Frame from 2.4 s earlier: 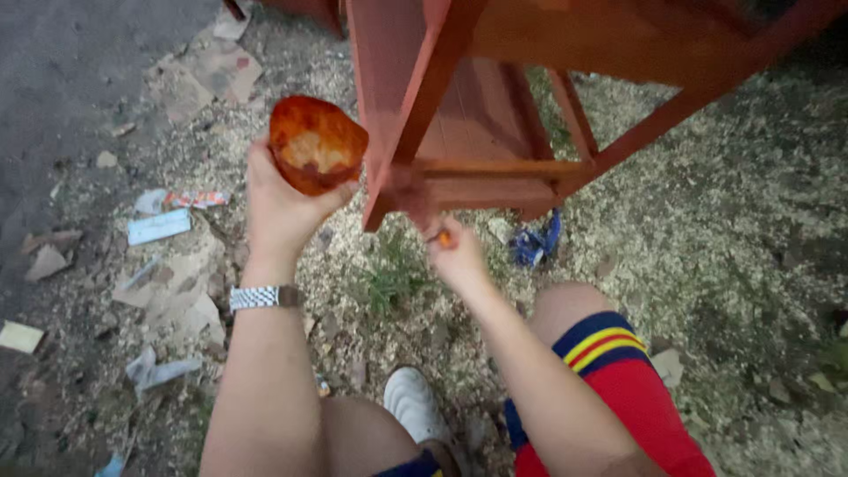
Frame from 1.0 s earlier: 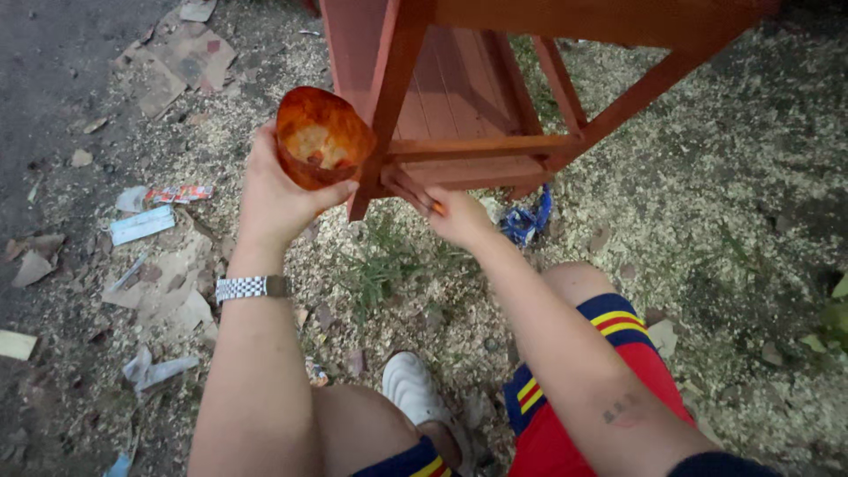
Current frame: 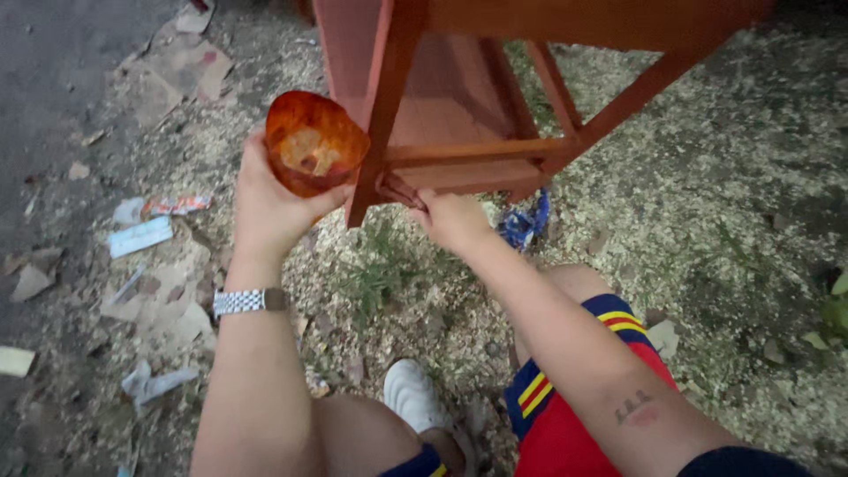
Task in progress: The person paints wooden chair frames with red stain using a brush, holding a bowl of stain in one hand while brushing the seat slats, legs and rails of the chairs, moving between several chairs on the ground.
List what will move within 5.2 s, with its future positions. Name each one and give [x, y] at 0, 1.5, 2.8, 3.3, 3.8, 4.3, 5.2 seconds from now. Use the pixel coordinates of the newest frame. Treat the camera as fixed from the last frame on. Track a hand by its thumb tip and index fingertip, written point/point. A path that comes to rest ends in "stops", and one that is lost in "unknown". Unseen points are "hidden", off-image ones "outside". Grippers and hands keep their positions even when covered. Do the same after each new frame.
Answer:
stained orange plastic cup: [315, 143] [327, 141] [350, 197] [357, 192] [369, 189] [386, 190] [426, 190]
paintbrush with orange and black handle: [407, 195] [399, 209] [503, 208] [456, 215] [402, 236] [547, 208] [498, 212]
left hand: [347, 189]/[281, 132] [358, 187]/[289, 124] [360, 247]/[326, 174] [365, 243]/[332, 168] [376, 241]/[345, 162] [393, 244]/[363, 155] [426, 244]/[403, 156]
right hand: [418, 216]/[430, 205] [425, 233]/[415, 205] [482, 207]/[480, 202] [443, 226]/[447, 219] [411, 238]/[413, 233] [532, 201]/[534, 198] [501, 208]/[499, 210]

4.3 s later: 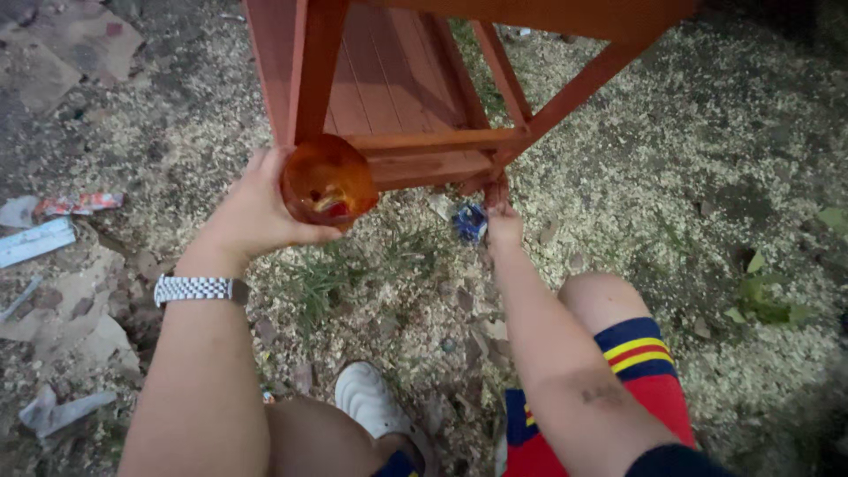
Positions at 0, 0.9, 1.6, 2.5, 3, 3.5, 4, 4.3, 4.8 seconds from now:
stained orange plastic cup: [327, 183] [371, 183] [356, 186] [361, 183] [383, 174] [418, 165] [430, 159] [428, 153] [438, 138]
paintbrush with orange and black handle: [497, 199] [448, 204] [455, 185] [458, 180] [493, 185] [604, 96] [601, 91] [585, 95] [609, 86]
left hand: [337, 241]/[300, 144] [372, 240]/[345, 146] [359, 241]/[330, 152] [363, 240]/[332, 150] [383, 232]/[352, 142] [410, 224]/[389, 142] [419, 216]/[400, 126] [424, 210]/[398, 117] [439, 195]/[408, 102]
right hand: [482, 192]/[484, 189] [452, 200]/[450, 201] [474, 199]/[474, 195] [476, 190]/[475, 190] [517, 200]/[517, 186] [605, 156]/[613, 135] [588, 140]/[589, 104] [571, 124]/[581, 105] [603, 153]/[597, 121]

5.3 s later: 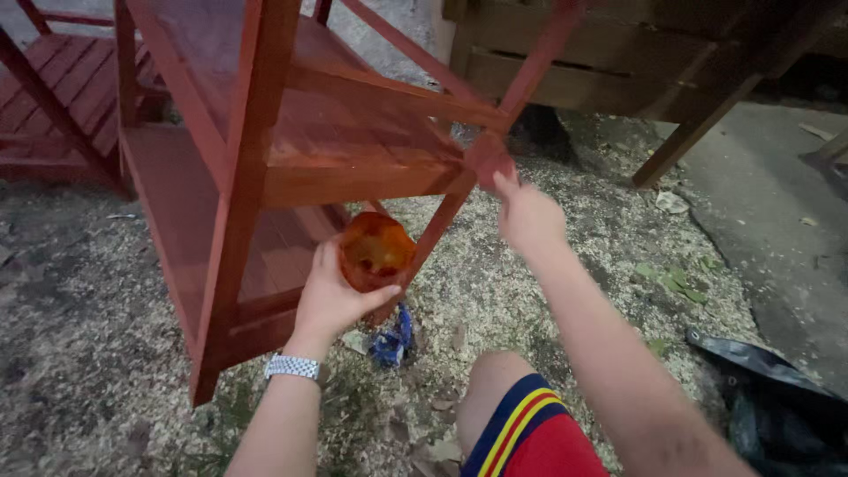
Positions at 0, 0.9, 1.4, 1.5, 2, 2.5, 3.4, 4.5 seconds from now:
stained orange plastic cup: [375, 252] [363, 240] [303, 253] [285, 262] [282, 272] [252, 304] [149, 369] [67, 324]
paintbrush with orange and black handle: [497, 170] [485, 152] [363, 210] [333, 211] [383, 210] [452, 222] [383, 294] [378, 276]
left hand: [394, 289]/[349, 235] [384, 276]/[333, 218] [333, 294]/[281, 232] [320, 301]/[266, 239] [315, 312]/[262, 248] [285, 347]/[235, 275] [195, 413]/[124, 343] [122, 369]/outside
right hand: [504, 207]/[495, 181] [500, 179]/[499, 175] [387, 234]/[383, 194] [371, 251]/[362, 205] [403, 241]/[397, 201] [447, 241]/[449, 219] [377, 301]/[368, 293] [397, 288]/[387, 279]

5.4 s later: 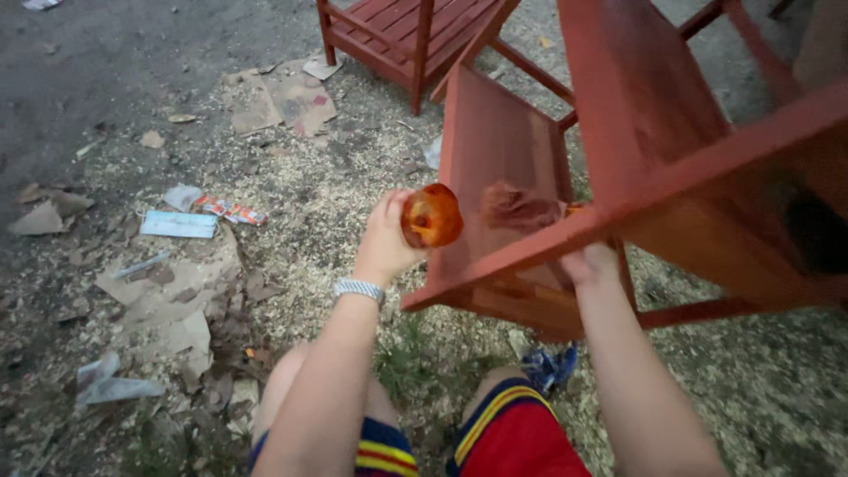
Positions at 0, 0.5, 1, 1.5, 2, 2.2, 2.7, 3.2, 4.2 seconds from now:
stained orange plastic cup: [431, 217] [432, 214] [407, 204] [404, 199] [402, 201] [405, 201] [401, 199] [399, 197] [407, 196]
paintbrush with orange and black handle: [537, 211] [451, 207] [510, 166] [489, 229] [484, 179] [487, 253] [473, 214] [491, 165] [477, 240]
left hand: [428, 248]/[410, 192] [427, 245]/[415, 192] [420, 232]/[382, 192] [420, 228]/[378, 188] [418, 229]/[372, 189] [419, 230]/[375, 192] [418, 228]/[371, 189] [416, 226]/[369, 188] [422, 225]/[380, 186]
right hand: [584, 194]/[575, 194] [466, 217]/[462, 214] [543, 150]/[534, 154] [501, 223]/[495, 228] [489, 175]/[489, 180] [490, 232]/[490, 240] [485, 202]/[484, 209] [491, 160]/[490, 166] [492, 244]/[487, 239]

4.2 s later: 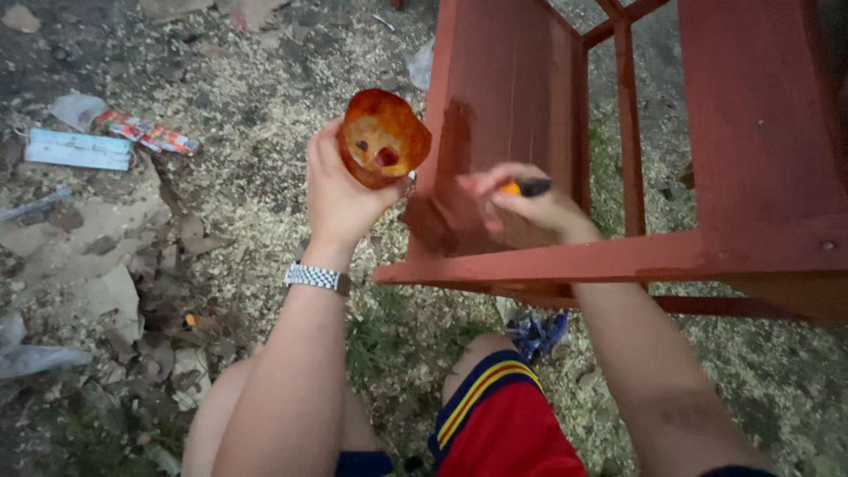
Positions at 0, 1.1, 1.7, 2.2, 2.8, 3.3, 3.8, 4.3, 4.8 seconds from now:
stained orange plastic cup: [383, 138] [395, 150] [394, 151] [397, 151] [400, 155] [399, 152] [404, 157] stops
paintbrush with orange and black handle: [474, 201] [522, 218] [523, 200] [500, 229] [540, 230] [550, 233] [550, 174] [541, 142] [546, 176]
left hand: [403, 180]/[344, 121] [411, 192]/[358, 131] [410, 190]/[355, 128] [411, 194]/[357, 130] [413, 198]/[364, 132] [411, 199]/[361, 129] [417, 201]/[367, 134] [420, 204]/[377, 135] [419, 201]/[370, 135]
right hand: [494, 208]/[487, 202] [530, 207]/[531, 212] [532, 204]/[536, 206] [516, 212]/[517, 212] [546, 216]/[546, 217] [560, 213]/[561, 214] [560, 156]/[556, 162] [562, 114]/[560, 123] [556, 150]/[553, 159]

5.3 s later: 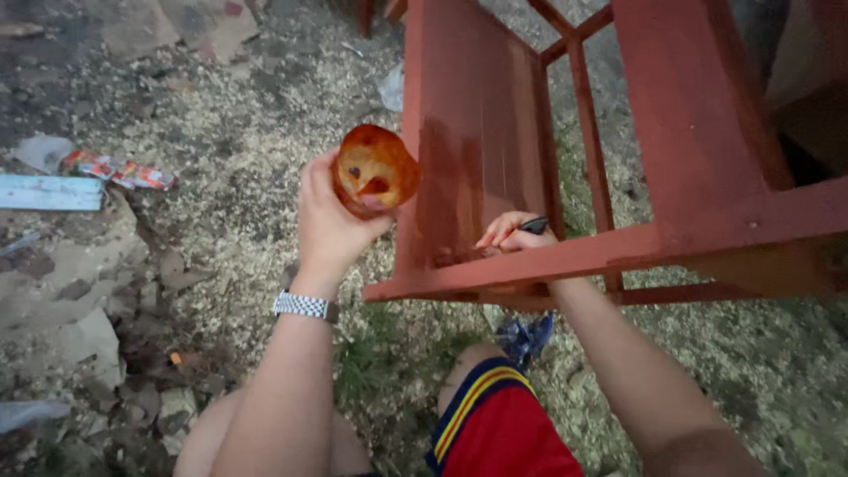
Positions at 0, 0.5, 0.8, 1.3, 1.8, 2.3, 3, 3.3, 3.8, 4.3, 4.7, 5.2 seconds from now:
stained orange plastic cup: [375, 171] [363, 167] [391, 186] [430, 240] [423, 280] outside hidden hidden outside [340, 42] [324, 197] [238, 184]
paintbrush with orange and black handle: [493, 245] [536, 186] [615, 332] [501, 374] [484, 372] outside hidden hidden hidden [323, 291] [451, 425] [410, 406]
left hand: [391, 212]/[336, 152] [382, 211]/[324, 149] [394, 230]/[358, 153] [435, 282]/[399, 194] [420, 305]/[391, 255] outside/[398, 435] unknown
right hand: [499, 231]/[497, 231] [558, 188]/[557, 183] [670, 353]/[641, 329] [515, 404]/[501, 383] [499, 431]/[460, 390] unknown

